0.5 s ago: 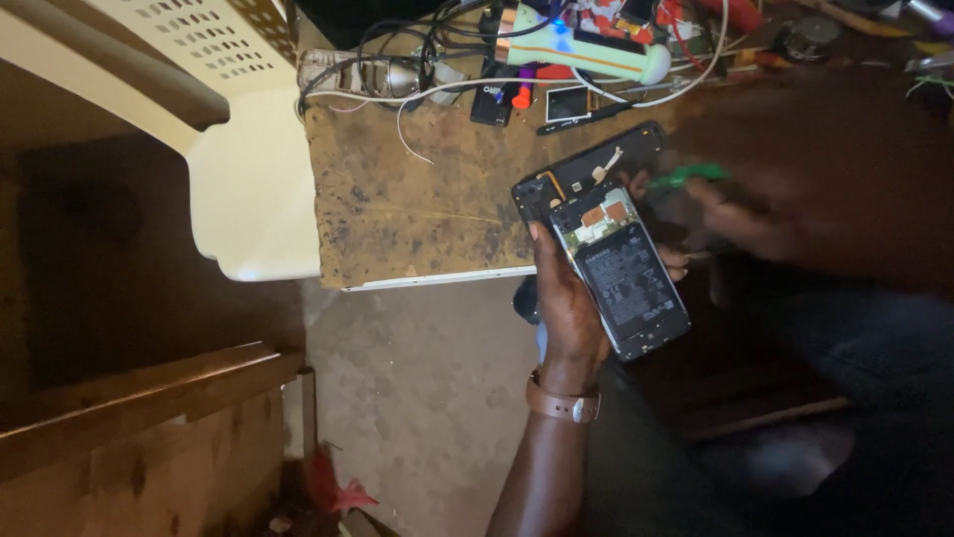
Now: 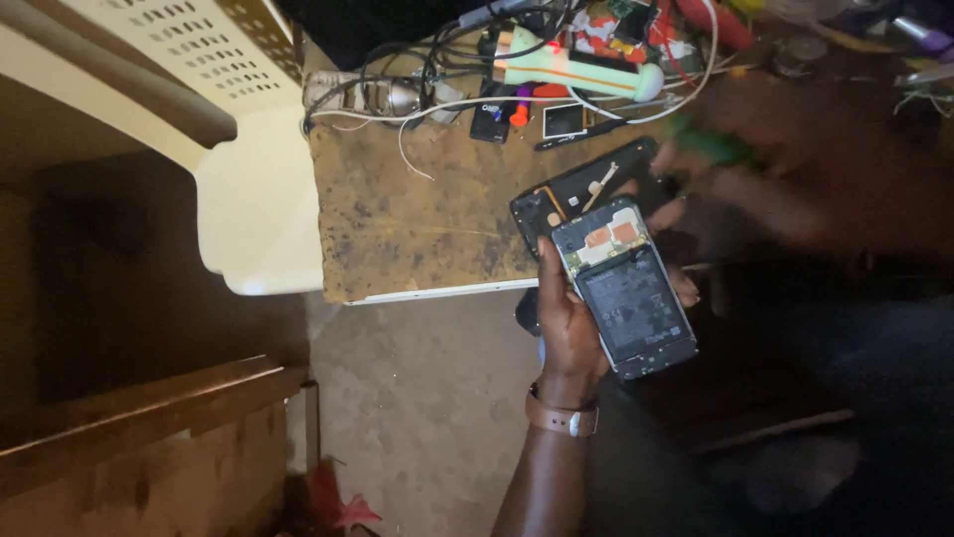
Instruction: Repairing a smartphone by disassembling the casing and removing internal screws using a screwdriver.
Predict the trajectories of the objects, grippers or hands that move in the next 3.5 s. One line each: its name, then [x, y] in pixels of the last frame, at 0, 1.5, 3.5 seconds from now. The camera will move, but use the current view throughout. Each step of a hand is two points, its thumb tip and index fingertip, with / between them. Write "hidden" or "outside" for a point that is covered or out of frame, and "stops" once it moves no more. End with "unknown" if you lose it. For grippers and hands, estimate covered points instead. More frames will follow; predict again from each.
green-handled screwdriver: [710, 143] [714, 107] [763, 275]
small black motherboard cover: [584, 222] [611, 161] hidden
left hand: [539, 238]/[628, 181] [541, 242]/[638, 203] [533, 249]/[636, 195]
right hand: [691, 172]/[667, 151] [665, 147]/[681, 165] [720, 278]/[657, 248]

